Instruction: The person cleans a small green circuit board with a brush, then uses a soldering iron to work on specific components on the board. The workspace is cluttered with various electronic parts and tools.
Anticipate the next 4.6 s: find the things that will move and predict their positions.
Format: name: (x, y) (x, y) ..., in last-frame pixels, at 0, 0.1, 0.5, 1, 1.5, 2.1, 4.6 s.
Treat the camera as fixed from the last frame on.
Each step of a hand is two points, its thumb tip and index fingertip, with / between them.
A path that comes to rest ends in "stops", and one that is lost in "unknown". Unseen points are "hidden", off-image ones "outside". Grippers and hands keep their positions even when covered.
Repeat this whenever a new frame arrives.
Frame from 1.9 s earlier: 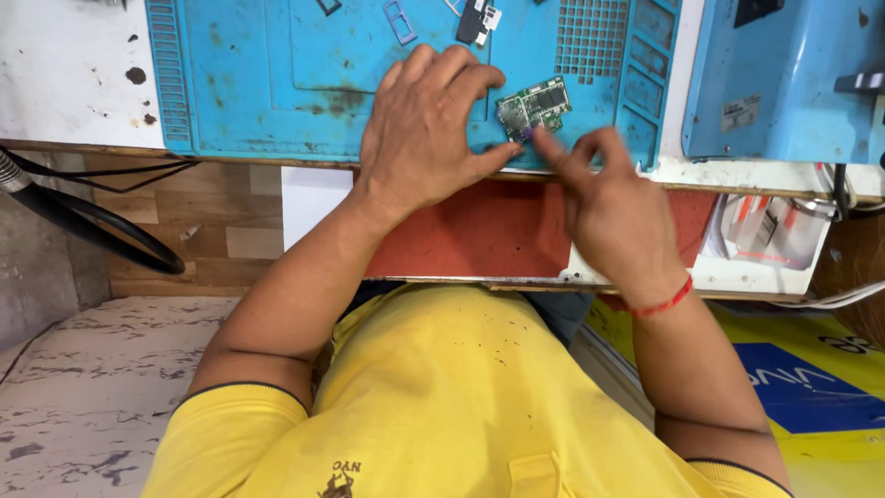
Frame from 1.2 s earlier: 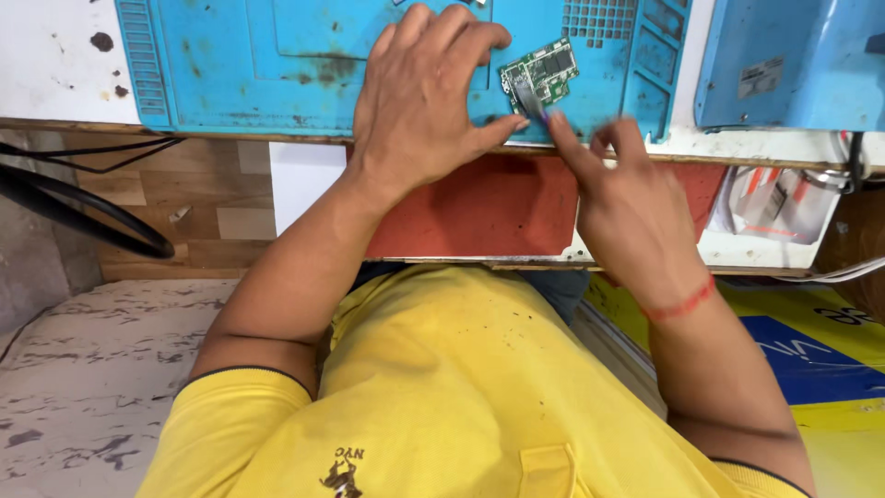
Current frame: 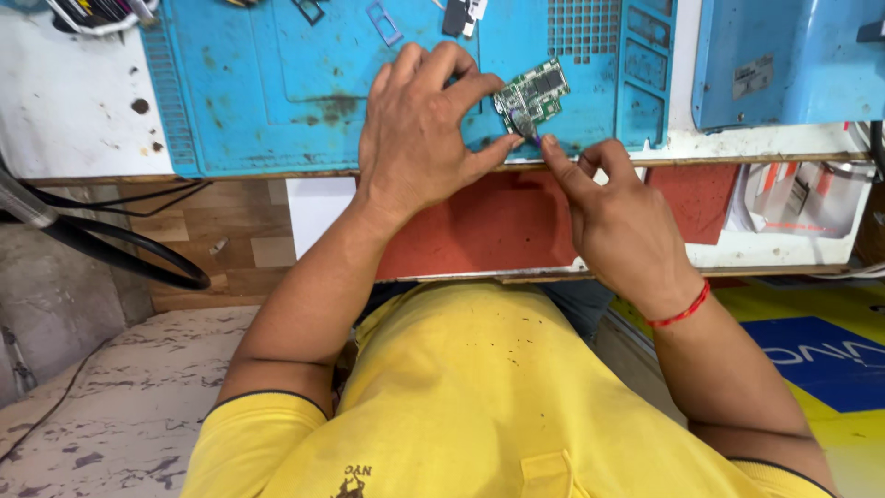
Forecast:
small green circuit board: (531, 97) (532, 94) (533, 96) (527, 93) (529, 98) (528, 85) (519, 117)
purple toothbrush: (534, 136) (568, 102) (541, 111) (568, 70) (542, 111) (545, 95) hidden
right hand: (593, 178)/(560, 130) (598, 163)/(568, 112) (590, 149)/(554, 99) (605, 146)/(565, 98) (582, 157)/(552, 107) (587, 155)/(558, 111) (572, 168)/(544, 131)

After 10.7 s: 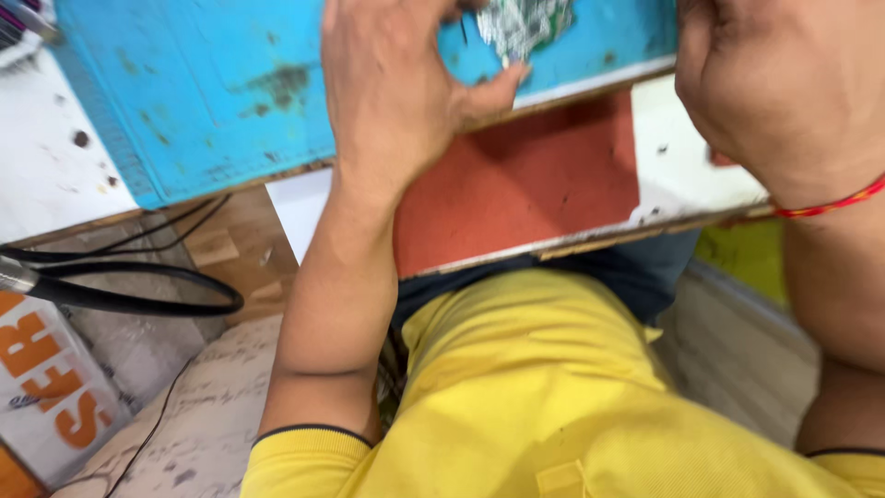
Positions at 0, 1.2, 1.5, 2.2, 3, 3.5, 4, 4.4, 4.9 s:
small green circuit board: hidden (426, 123) (426, 123) (426, 123) (426, 123) (391, 55) outside outside outside
black hot air gun with hose: hidden outside outside (368, 59) outside outside outside outside outside
right hand: (675, 73)/(642, 49) outside outside (470, 109)/outside (558, 57)/outside (527, 27)/outside outside outside outside

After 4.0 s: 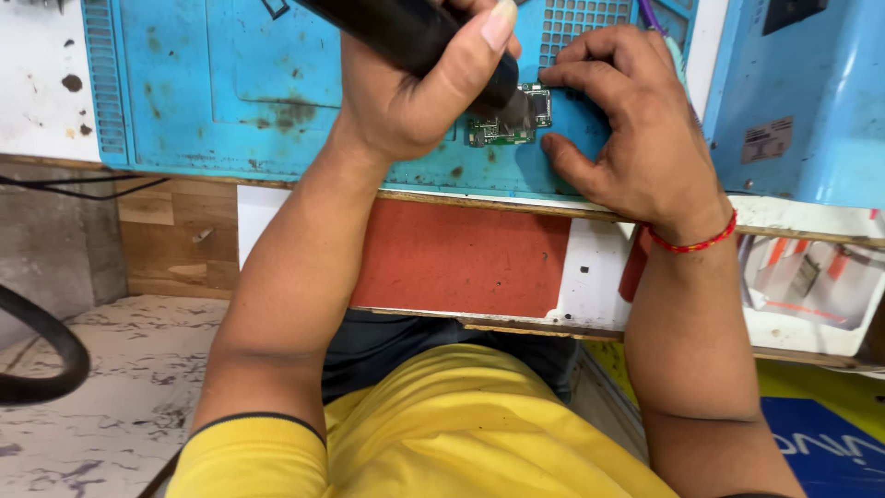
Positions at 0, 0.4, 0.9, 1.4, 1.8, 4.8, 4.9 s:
small green circuit board: (509, 116) (546, 85) (534, 90) (523, 85) (511, 81) (500, 126) (500, 126)
black hot air gun with hose: (408, 35) (422, 29) (384, 30) (379, 41) (377, 33) hidden hidden
left hand: (493, 9)/(498, 23) (502, 16)/(507, 29) (502, 24)/(501, 32) (512, 23)/(506, 41) (504, 21)/(499, 37) unknown
right hand: (550, 142)/(555, 86) (565, 127)/(564, 81) (571, 127)/(572, 81) (569, 121)/(569, 77) (566, 126)/(563, 81) (577, 134)/(596, 112) (577, 134)/(596, 112)

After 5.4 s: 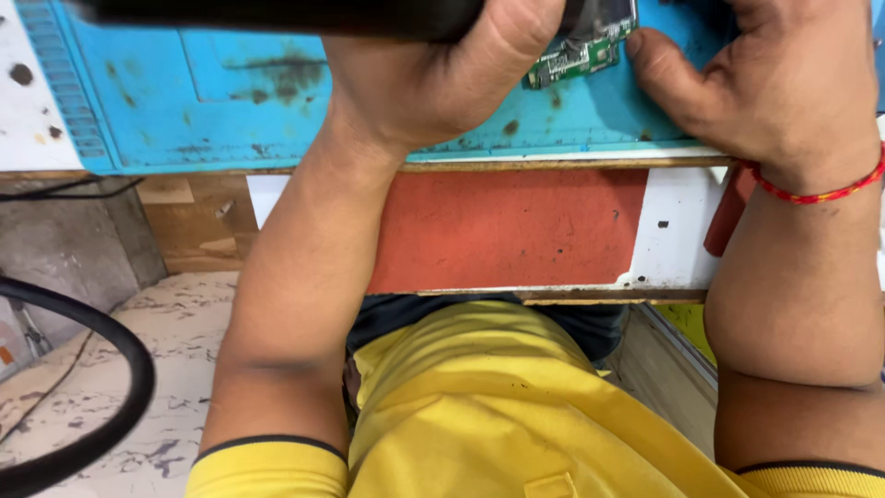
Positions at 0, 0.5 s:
right hand: (668, 39)/(702, 6) (648, 30)/outside

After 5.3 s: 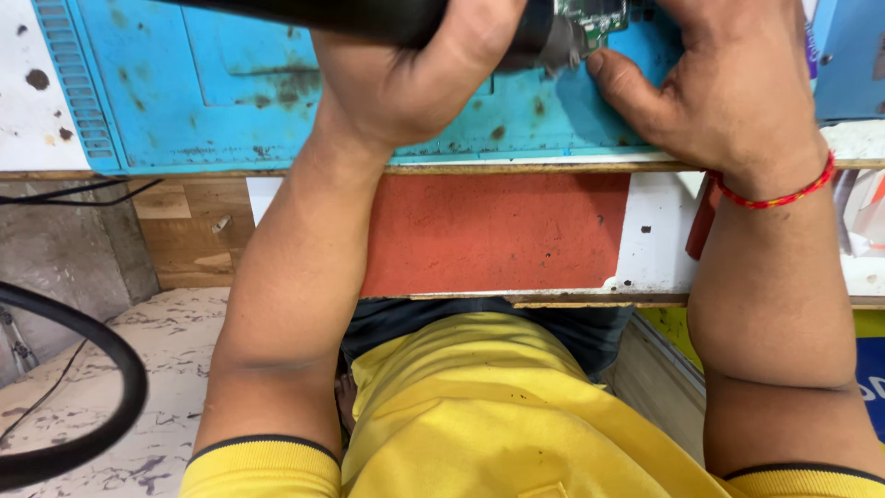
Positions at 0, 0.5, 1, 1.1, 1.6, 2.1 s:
black hot air gun with hose: hidden hidden (322, 23) (328, 23) (298, 14) (342, 5)

